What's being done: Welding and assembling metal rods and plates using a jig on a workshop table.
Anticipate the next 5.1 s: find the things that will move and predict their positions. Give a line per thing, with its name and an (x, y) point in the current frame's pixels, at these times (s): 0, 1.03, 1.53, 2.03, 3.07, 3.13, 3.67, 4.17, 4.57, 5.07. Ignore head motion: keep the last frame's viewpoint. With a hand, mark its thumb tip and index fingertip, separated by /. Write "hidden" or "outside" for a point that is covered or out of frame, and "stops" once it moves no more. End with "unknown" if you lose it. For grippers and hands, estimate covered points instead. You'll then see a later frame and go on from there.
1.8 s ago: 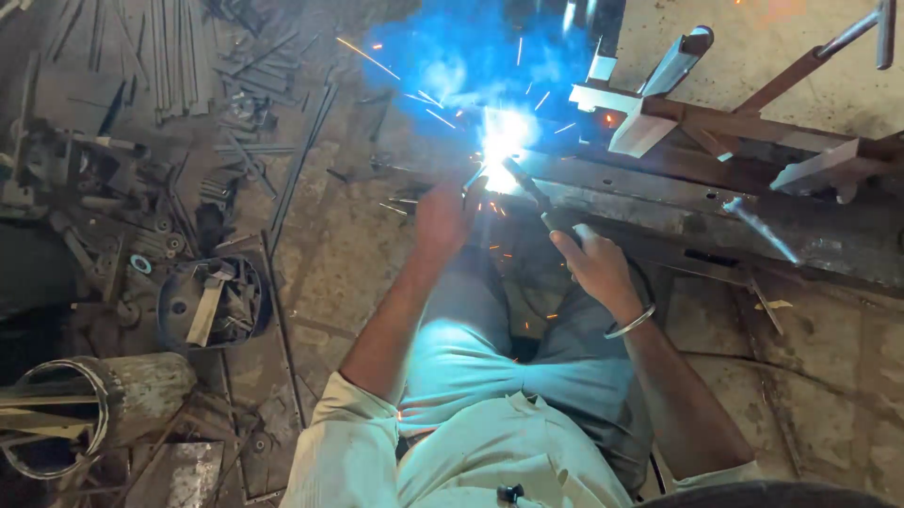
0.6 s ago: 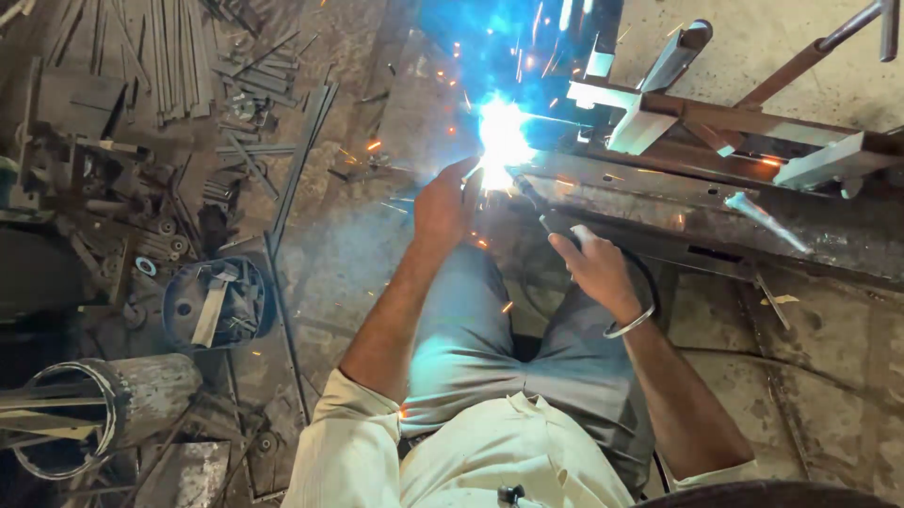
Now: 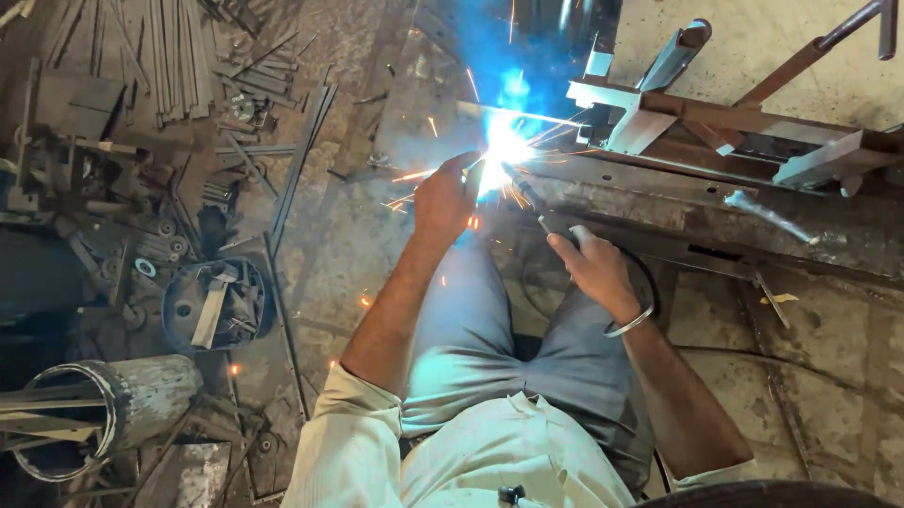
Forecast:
MIG welding torch: (555, 224) (565, 232) (569, 251) (573, 245) (561, 249) (560, 248) (558, 256) (567, 265) (680, 311) (758, 373)
left hand: (480, 166)/(474, 154) (484, 167)/(480, 137) (475, 407)/(486, 398) (531, 393)/(541, 368) (323, 299)/(328, 285) (317, 292)/(322, 281) unknown
right hand: (553, 239)/(567, 247) (562, 252)/(581, 238) (568, 271)/(597, 249) (566, 271)/(596, 247) (555, 278)/(590, 251) (555, 278)/(590, 251) (553, 284)/(588, 256) (559, 295)/(592, 267) (635, 334)/(662, 316) (735, 378)/(740, 360)

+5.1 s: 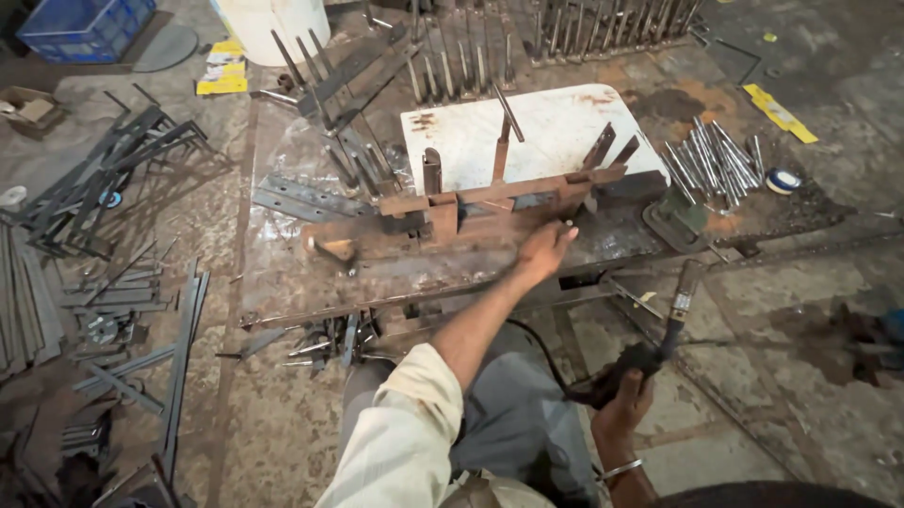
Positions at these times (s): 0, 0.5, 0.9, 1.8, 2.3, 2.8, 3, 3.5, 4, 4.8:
MIG welding torch: (650, 356) (617, 338) (605, 335) (568, 348) (489, 334) (441, 312) (424, 305) (416, 305) stops
flat steel bar with two end rods: (455, 255) (446, 248) (380, 343) (433, 274) (442, 269) (432, 267) (429, 267) stops
left hand: (573, 229)/(560, 223) (358, 102)/(393, 141) (437, 210)/(424, 241) (329, 228)/(327, 253) (334, 248)/(323, 247) (336, 249)/(325, 253) (340, 252)/(325, 254) (335, 256)/(327, 258) (334, 253)/(328, 254) (338, 253)/(330, 250)
right hand: (637, 368)/(635, 352) (605, 359)/(605, 349) (594, 356)/(594, 347) (565, 369)/(568, 354) (494, 349)/(505, 326) (446, 327)/(468, 317) (431, 319)/(458, 318) (420, 316)/(457, 321) (423, 316)/(449, 315) (418, 316)/(447, 320)

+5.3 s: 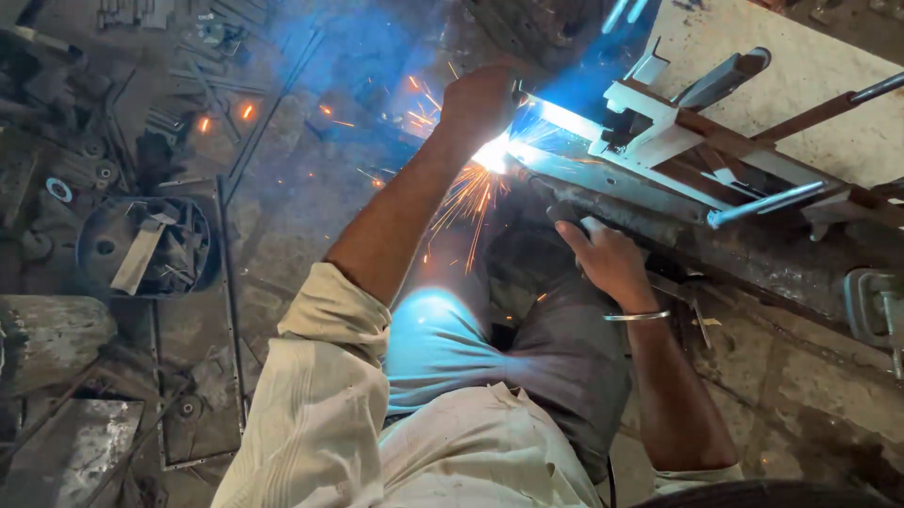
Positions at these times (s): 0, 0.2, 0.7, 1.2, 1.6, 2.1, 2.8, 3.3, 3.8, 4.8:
MIG welding torch: (559, 210) (560, 210) (562, 210) (563, 211) (564, 211) (567, 211) (568, 211) (567, 212) (587, 222) (585, 277)
right hand: (563, 225)/(578, 248) (562, 225)/(579, 245) (565, 223)/(580, 248) (565, 225)/(582, 252) (567, 224)/(582, 250) (569, 225)/(582, 247) (569, 225)/(583, 251) (569, 225)/(583, 250) (579, 233)/(582, 246) (579, 294)/(604, 286)

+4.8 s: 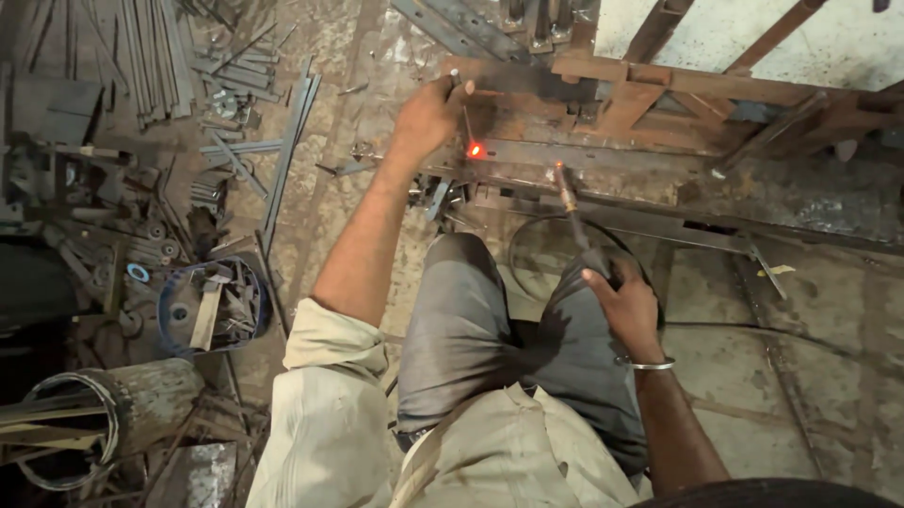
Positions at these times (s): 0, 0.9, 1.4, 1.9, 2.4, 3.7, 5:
MIG welding torch: (589, 254) (566, 289) (579, 307) (571, 315) (583, 298) (610, 251) (804, 35)
flat steel bar with two end rods: (593, 162) (588, 171) (531, 179) (530, 199) (229, 285) hidden hidden
left hand: (468, 86)/(454, 95) (460, 85)/(463, 100) (366, 163)/(380, 187) (366, 219)/(366, 237) (15, 293)/(55, 313) (262, 180)/(273, 170) outside
right hand: (585, 273)/(613, 259) (560, 309)/(593, 283) (569, 329)/(602, 294) (564, 341)/(594, 300) (576, 320)/(598, 279) (611, 283)/(638, 250) (763, 76)/(827, 26)

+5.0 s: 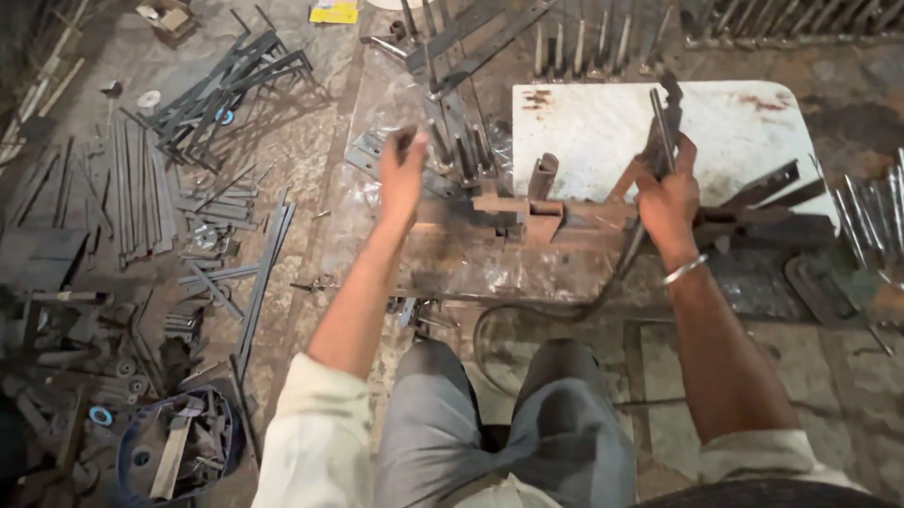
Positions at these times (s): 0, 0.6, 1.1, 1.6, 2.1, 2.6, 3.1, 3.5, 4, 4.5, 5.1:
MIG welding torch: (661, 141) (698, 148) (693, 162) (661, 162) (660, 165) (651, 179) (684, 180) (785, 322) outside (755, 468) (581, 415)
flat steel bar with two end rods: (455, 34) (455, 34) outside outside (405, 10) (361, 21) (291, 231) (402, 437) outside outside (468, 433)
left hand: (414, 137)/(407, 131) (421, 40)/(418, 36) (404, 62)/(402, 39) (399, 78)/(399, 72) (374, 89)/(360, 109) (365, 20)/(374, 38) (84, 72)/(116, 113) (114, 296)/(151, 326) (405, 263)/(401, 281) (405, 291)/(398, 283) (405, 360)/(398, 346)
right hand: (643, 172)/(675, 133) (663, 188)/(694, 158) (661, 204)/(697, 171) (642, 203)/(662, 173) (634, 207)/(667, 173) (625, 220)/(660, 188) (655, 218)/(693, 186) (730, 342)/(755, 318) outside/(805, 503) (733, 501)/(743, 482) (584, 447)/(605, 433)

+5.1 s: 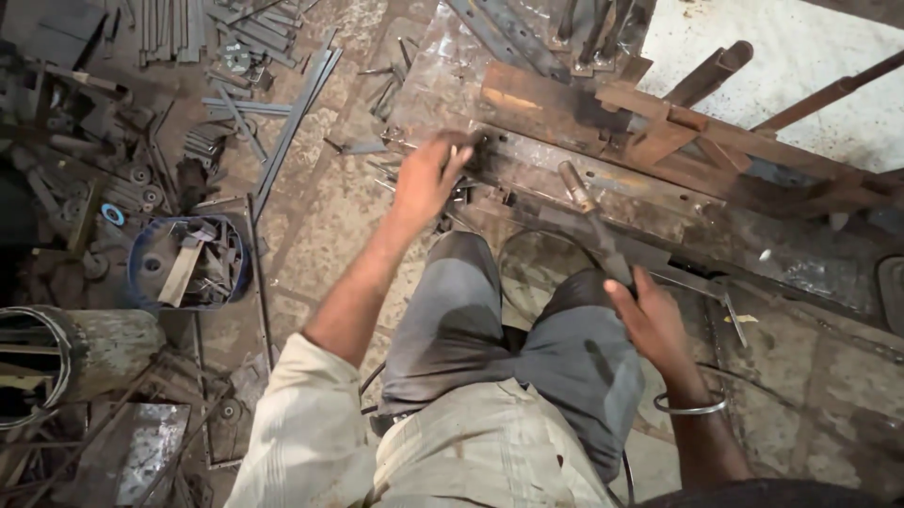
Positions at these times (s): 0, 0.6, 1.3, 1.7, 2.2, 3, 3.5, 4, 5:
MIG welding torch: (612, 260) (558, 206) (548, 205) (545, 205) (538, 203) (546, 201) (539, 195) stops
left hand: (469, 154)/(463, 140) (453, 211)/(446, 185) (460, 218)/(451, 191) (461, 218)/(452, 191) (457, 215)/(450, 188) stops
right hand: (608, 283)/(625, 282) (558, 225)/(570, 247) (549, 223)/(552, 238) (542, 221)/(546, 234) (537, 222)/(551, 218) (546, 219)/(551, 236) (540, 214)/(542, 219) (543, 213)/(545, 229) (540, 214)/(539, 218)

